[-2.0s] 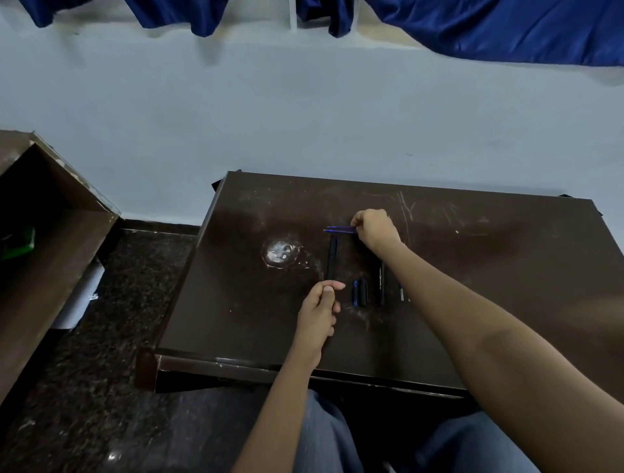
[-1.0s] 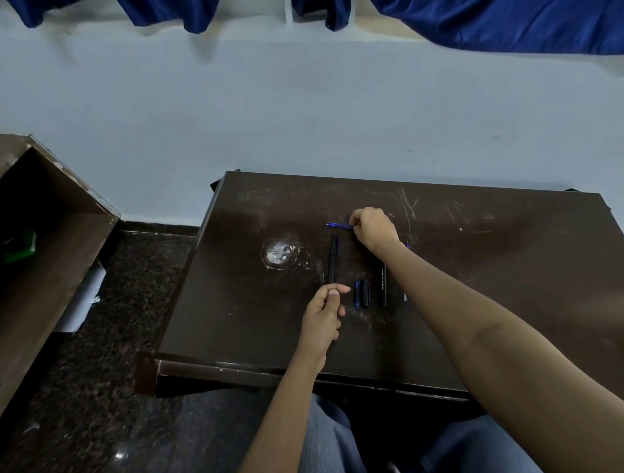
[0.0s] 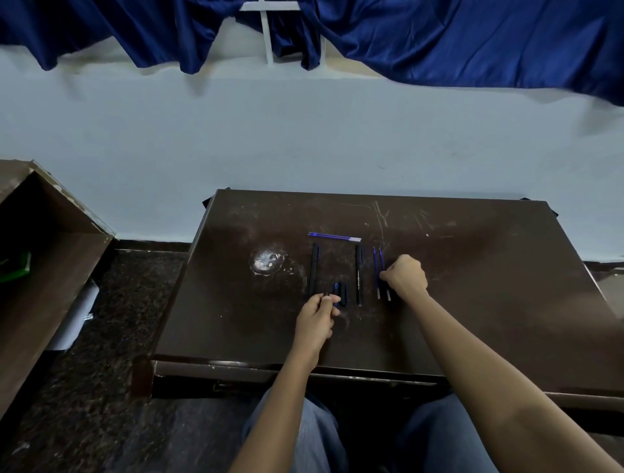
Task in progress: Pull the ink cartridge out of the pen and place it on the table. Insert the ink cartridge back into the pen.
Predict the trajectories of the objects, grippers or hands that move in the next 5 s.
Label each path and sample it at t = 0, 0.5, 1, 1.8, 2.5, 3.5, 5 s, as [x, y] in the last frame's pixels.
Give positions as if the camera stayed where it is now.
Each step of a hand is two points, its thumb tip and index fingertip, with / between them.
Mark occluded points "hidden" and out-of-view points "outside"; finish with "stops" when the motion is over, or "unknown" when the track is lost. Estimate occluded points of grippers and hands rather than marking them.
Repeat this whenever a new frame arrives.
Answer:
black pen barrel: [324, 298] [322, 298] [320, 296] [304, 294] [307, 298] [313, 304] [326, 333]
black pen grip with blue tip: [336, 290] [336, 290] hidden hidden [323, 256] [327, 275] [340, 317]
blue ink cartridge: [384, 273] [360, 260] [340, 264] [306, 275] [308, 280] hidden hidden
left hand: [328, 296]/[341, 299] [323, 296]/[338, 294] [322, 296]/[336, 293] [306, 293]/[319, 289] [309, 297]/[324, 295] [308, 293]/[331, 307] [326, 332]/[338, 349]
right hand: [381, 276]/[392, 274] [360, 258]/[356, 264] [339, 268]/[338, 269] [329, 291]/[333, 283] [329, 252]/[325, 247] [328, 271]/[323, 261] [338, 302]/[332, 302]

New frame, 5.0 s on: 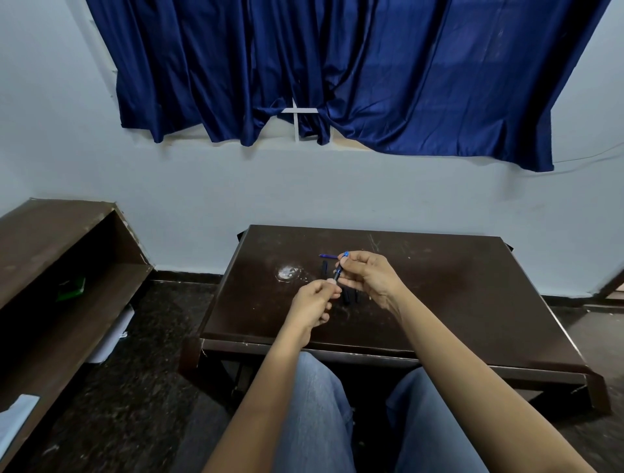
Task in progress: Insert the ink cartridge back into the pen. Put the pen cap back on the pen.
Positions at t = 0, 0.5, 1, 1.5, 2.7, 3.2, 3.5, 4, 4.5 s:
black pen barrel: [333, 281] [335, 282] [338, 278] [339, 279] [336, 287] [336, 281] [334, 288] [316, 291] [318, 293]
black pen grip with blue tip: [341, 265] [343, 266] [345, 264] [347, 265] [343, 268] [342, 264] [341, 278] [318, 281] [322, 284]
left hand: [333, 280]/[340, 291] [335, 273]/[341, 289] [337, 278]/[348, 288] [335, 275]/[350, 290] [334, 278]/[341, 294] [333, 273]/[339, 286] [327, 284]/[334, 305] [311, 291]/[321, 304] [314, 295]/[325, 303]
right hand: [340, 261]/[337, 260] [341, 262]/[339, 264] [349, 254]/[337, 255] [348, 267]/[339, 258] [341, 262]/[333, 260] [340, 264]/[332, 260] [337, 280]/[331, 275] [348, 284]/[344, 281] [339, 285]/[338, 282]

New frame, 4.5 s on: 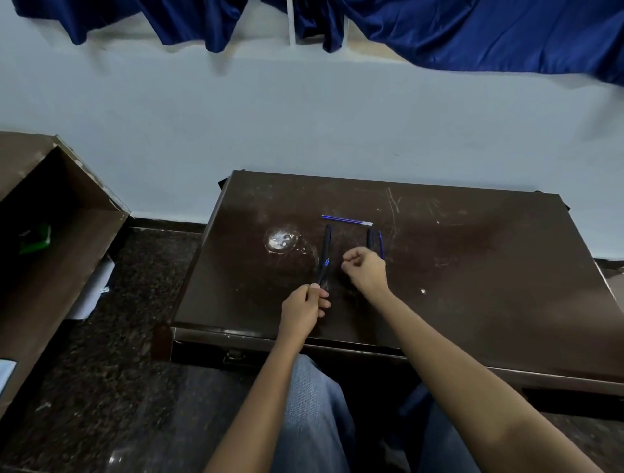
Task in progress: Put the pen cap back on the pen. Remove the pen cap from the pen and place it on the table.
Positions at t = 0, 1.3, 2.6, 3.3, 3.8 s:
black pen barrel: [320, 282] [332, 280] [366, 239] [371, 242] [365, 247]
black pen cap: [349, 264] [341, 264] [357, 235] [364, 236] [363, 236]
left hand: [314, 284]/[328, 294] [325, 283]/[328, 295] [363, 251]/[352, 245] [361, 252]/[355, 244] [322, 262]/[308, 252]
right hand: [348, 264]/[346, 259] [329, 275]/[344, 260] [370, 265]/[369, 261] [370, 265]/[370, 258] [375, 271]/[376, 265]

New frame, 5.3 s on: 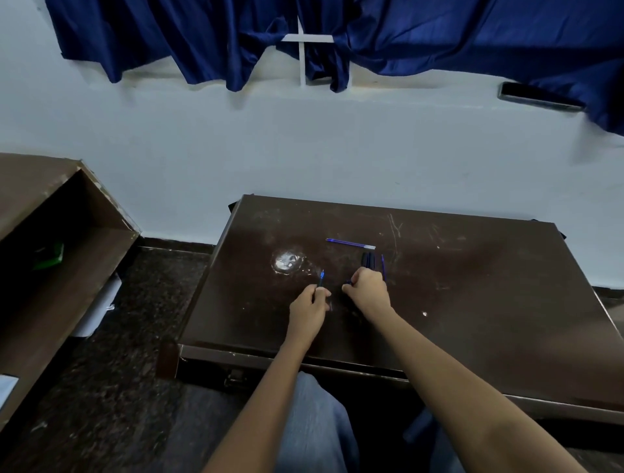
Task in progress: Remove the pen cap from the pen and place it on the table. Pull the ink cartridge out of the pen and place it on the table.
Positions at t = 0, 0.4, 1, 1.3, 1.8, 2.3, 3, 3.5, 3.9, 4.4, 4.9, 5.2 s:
black pen barrel: [319, 289] [317, 287] [338, 278] [342, 288] [347, 293] [352, 287] [360, 295] [355, 294] [350, 294] [343, 294] [329, 304] [327, 306]
black pen grip with blue tip: [322, 277] [320, 273] [347, 264] [354, 270] [357, 279] [363, 288] [378, 277] [365, 277] [359, 277] [352, 274] [371, 267] [362, 284]
left hand: [322, 289]/[332, 296] [317, 287]/[327, 291] [337, 278]/[345, 293] [345, 286]/[353, 303] [348, 296]/[361, 318] [354, 292]/[346, 288] [362, 283]/[379, 313] [356, 286]/[370, 310] [351, 286]/[363, 307] [346, 286]/[359, 302] [329, 302]/[344, 302] [326, 302]/[340, 303]
right hand: [344, 286]/[352, 284] [349, 270]/[347, 275] [337, 269]/[341, 270] [344, 273]/[344, 276] [359, 272]/[349, 296] [366, 259]/[372, 323] [371, 265]/[373, 292] [365, 276]/[354, 255] [360, 272]/[349, 259] [349, 277]/[342, 267] [372, 267]/[370, 262] [360, 288]/[362, 284]

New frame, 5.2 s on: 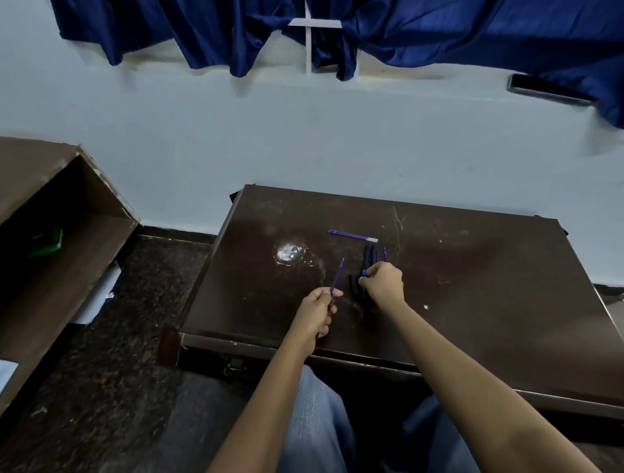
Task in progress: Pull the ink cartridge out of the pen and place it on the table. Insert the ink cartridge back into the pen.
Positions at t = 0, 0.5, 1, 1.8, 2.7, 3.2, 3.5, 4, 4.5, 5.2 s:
black pen barrel: [330, 297] [333, 294] [328, 292] [327, 287] [328, 287] [331, 284] [330, 282] [340, 267] [352, 269] [346, 268]
blue ink cartridge: [337, 276] [340, 274] [351, 227] [344, 234] [343, 232] [354, 234] stops
blue ink cartridge: [385, 256] [385, 256] [385, 256] [385, 256] [385, 256] [385, 256] [384, 258] [403, 247] [391, 230] [382, 227]
left hand: [328, 294]/[342, 294] [333, 290]/[344, 290] [328, 290]/[341, 289] [327, 286]/[341, 291] [329, 286]/[343, 292] [331, 282]/[345, 286] [332, 282]/[346, 284] [340, 268]/[353, 267] [359, 265]/[362, 259] [352, 267]/[356, 258]
right hand: [362, 280]/[365, 276] [341, 285]/[337, 293] [361, 233]/[355, 234] [357, 229]/[351, 229] [352, 231]/[351, 228] [383, 244]/[381, 244] [383, 274]/[391, 273] [408, 268]/[405, 273] [385, 252]/[385, 251] [376, 249]/[375, 246]

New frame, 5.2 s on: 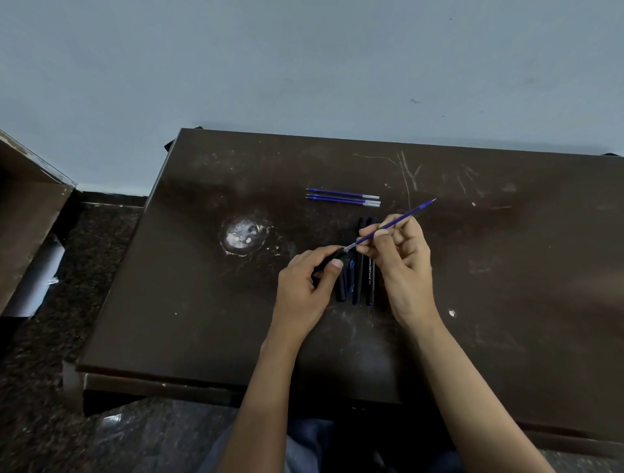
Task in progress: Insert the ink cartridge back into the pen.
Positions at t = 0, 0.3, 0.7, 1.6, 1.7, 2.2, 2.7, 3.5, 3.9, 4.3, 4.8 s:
black pen barrel: [328, 262] [317, 258] [304, 255] [315, 258] [317, 259] [321, 260] [318, 265] [317, 258] stops
black pen grip with blue tip: [351, 278] [351, 278] [350, 265] [379, 232] [391, 232] [383, 229] [353, 241] [356, 245] stops
blue ink cartridge: [390, 224] [343, 225] [323, 226] [341, 235] [347, 237] [349, 248] hidden hidden hidden hidden hidden
left hand: [338, 261]/[344, 246] [329, 252]/[337, 244] [315, 245]/[326, 240] [325, 251]/[335, 244] [326, 254]/[334, 245] [328, 260]/[333, 247] [331, 255]/[338, 257] [328, 253]/[332, 247] [325, 254]/[334, 244] [331, 257]/[333, 253] [332, 256]/[331, 245]
right hand: [376, 232]/[375, 229] [356, 245]/[348, 233] [343, 265]/[352, 242] [381, 229]/[375, 233] [400, 222]/[392, 225] [394, 222]/[389, 224] [355, 240]/[351, 231] [350, 244]/[352, 236] stops

